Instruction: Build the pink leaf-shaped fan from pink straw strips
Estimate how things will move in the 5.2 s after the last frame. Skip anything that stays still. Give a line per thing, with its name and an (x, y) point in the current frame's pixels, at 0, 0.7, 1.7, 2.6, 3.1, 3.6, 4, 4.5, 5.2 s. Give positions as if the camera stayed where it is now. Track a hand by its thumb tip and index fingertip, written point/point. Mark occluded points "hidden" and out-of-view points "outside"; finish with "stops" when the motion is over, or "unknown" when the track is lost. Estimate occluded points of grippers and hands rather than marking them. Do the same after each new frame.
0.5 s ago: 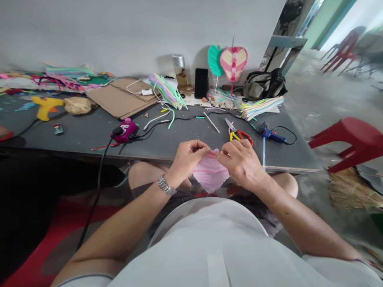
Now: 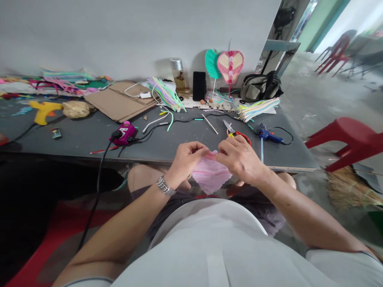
pink leaf-shaped straw fan: (211, 172) (214, 173) (212, 171) (211, 172) (210, 172) (209, 172) (209, 173) (208, 171) (200, 154)
left hand: (210, 150)/(208, 155) (208, 153)/(209, 156) (207, 148)/(208, 153) (206, 152)/(204, 157) (206, 153)/(204, 155) (206, 154)/(206, 157) (206, 154)/(206, 158) (205, 152)/(204, 157) (195, 138)/(195, 140)
right hand: (220, 154)/(220, 161) (221, 155)/(218, 150) (214, 156)/(214, 156) (216, 153)/(216, 155) (212, 153)/(215, 155) (214, 151)/(215, 152) (216, 151)/(217, 154) (214, 150)/(216, 154) (251, 136)/(251, 136)

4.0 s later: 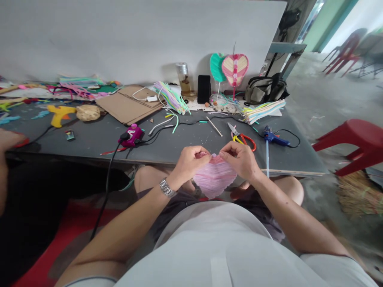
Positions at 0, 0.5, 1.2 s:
pink leaf-shaped straw fan: (214, 175) (213, 174) (204, 156)
left hand: (211, 157)/(210, 160) (209, 155)/(208, 159) (199, 140)/(200, 142)
right hand: (220, 154)/(221, 156) (218, 153)/(221, 157) (256, 138)/(256, 139)

